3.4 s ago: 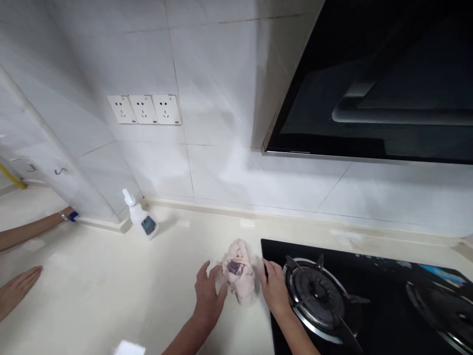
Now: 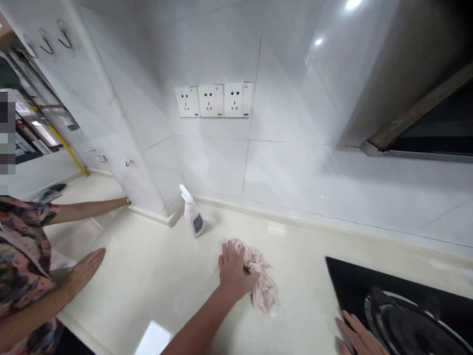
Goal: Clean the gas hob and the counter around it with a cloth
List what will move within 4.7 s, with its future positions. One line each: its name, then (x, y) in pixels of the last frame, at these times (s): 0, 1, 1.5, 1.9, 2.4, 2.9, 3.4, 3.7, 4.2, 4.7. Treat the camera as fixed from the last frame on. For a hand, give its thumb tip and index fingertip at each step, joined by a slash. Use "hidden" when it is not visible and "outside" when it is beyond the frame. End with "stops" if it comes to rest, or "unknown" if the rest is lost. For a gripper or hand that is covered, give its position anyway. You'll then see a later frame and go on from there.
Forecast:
pink cloth: (251, 273) (263, 235) (291, 247) (227, 226) (262, 248) (277, 321) (234, 242) (303, 333) (195, 284) outside
left hand: (255, 273)/(243, 248) (278, 235)/(271, 223) (305, 248)/(304, 238) (233, 223)/(230, 214) (277, 251)/(275, 240) (297, 341)/(297, 309) (251, 246)/(245, 232) outside/(332, 335) (207, 286)/(205, 267) outside

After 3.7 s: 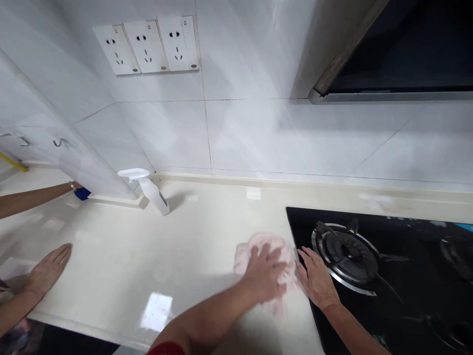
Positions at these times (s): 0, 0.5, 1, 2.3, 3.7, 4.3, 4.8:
pink cloth: (266, 269) (174, 256) (250, 289) (285, 271) (381, 328) (301, 321) (301, 313)
left hand: (285, 286)/(285, 264) (184, 256)/(181, 240) (265, 311)/(272, 289) (326, 304)/(328, 284) (241, 285)/(239, 271) stops
right hand: (297, 266)/(296, 249) (306, 309)/(308, 283) (313, 323)/(314, 298) (341, 328)/(348, 311) (411, 331)/(398, 312) (356, 316)/(347, 299) (379, 285)/(373, 290)

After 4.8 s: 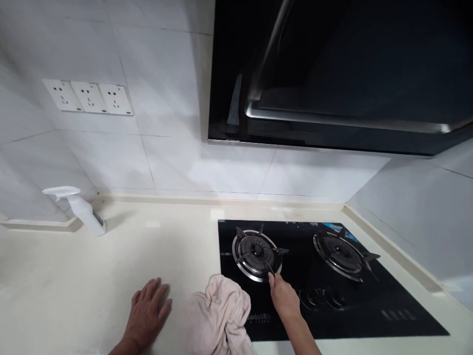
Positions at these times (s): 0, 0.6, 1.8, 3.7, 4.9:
pink cloth: (220, 316) (220, 316) (216, 321) (237, 296) (268, 273)
white spray bottle: (85, 212) (85, 212) (85, 212) (87, 212) (249, 294)
black burner grate: (258, 251) (251, 244) (205, 220) stops
left hand: (166, 300)/(167, 287) (166, 302)/(168, 289) (166, 299)/(167, 286) (102, 214)/(86, 215) (242, 340)/(247, 315)
right hand: (270, 275)/(271, 282) (258, 257)/(258, 264) (223, 284)/(222, 277) (245, 297)/(248, 289) (274, 287)/(272, 262)

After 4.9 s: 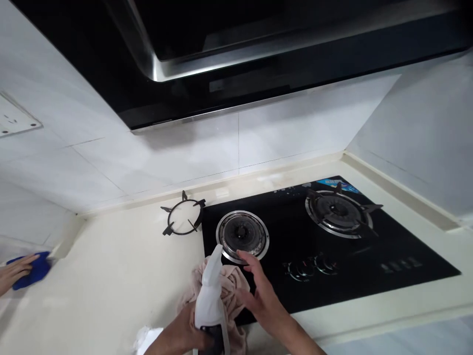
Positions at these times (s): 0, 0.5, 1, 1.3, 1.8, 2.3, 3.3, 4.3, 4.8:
white spray bottle: (211, 304) (227, 305) (228, 301) (228, 301) (223, 297) (212, 296) (217, 258) (291, 258) (302, 264)
left hand: (208, 350)/(219, 317) (209, 343)/(216, 329) (213, 329)/(223, 314) (215, 326)/(220, 318) (215, 318)/(218, 307) (209, 309)/(210, 303) (217, 269)/(216, 262) unknown
right hand: (239, 288)/(241, 256) (221, 293)/(228, 271) (224, 274)/(230, 269) (222, 271)/(228, 271) (213, 265)/(218, 262) (203, 258)/(208, 260) (211, 225)/(216, 225) (267, 225)/(270, 226) (276, 233)/(280, 233)

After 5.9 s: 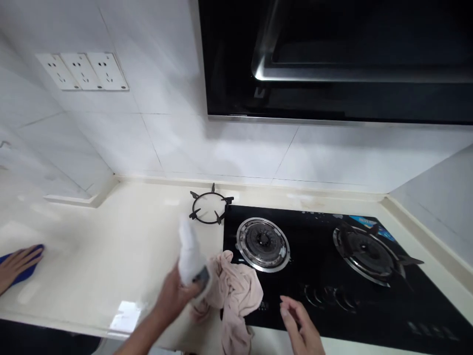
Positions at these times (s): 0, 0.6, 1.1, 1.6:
white spray bottle: (192, 261) (119, 209) (138, 227) hidden
left hand: (200, 278)/(195, 264) (132, 215)/(119, 212) (147, 236)/(143, 229) unknown
right hand: (283, 309)/(281, 299) (260, 316)/(262, 303) (262, 314)/(261, 300) (266, 329)/(267, 310)

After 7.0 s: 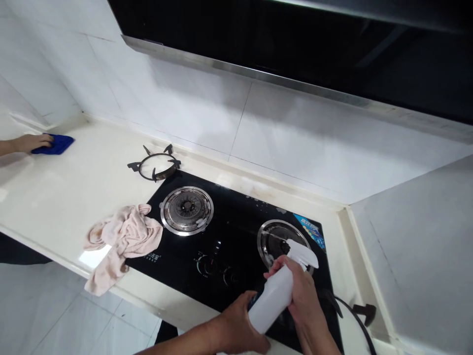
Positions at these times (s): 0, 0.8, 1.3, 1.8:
white spray bottle: (277, 291) (290, 275) (304, 277) (318, 289)
left hand: outside/(263, 299) (297, 329)/(278, 285) unknown
right hand: (282, 255)/(276, 266) (295, 236)/(293, 243) (312, 234)/(307, 241) (328, 242)/(320, 247)

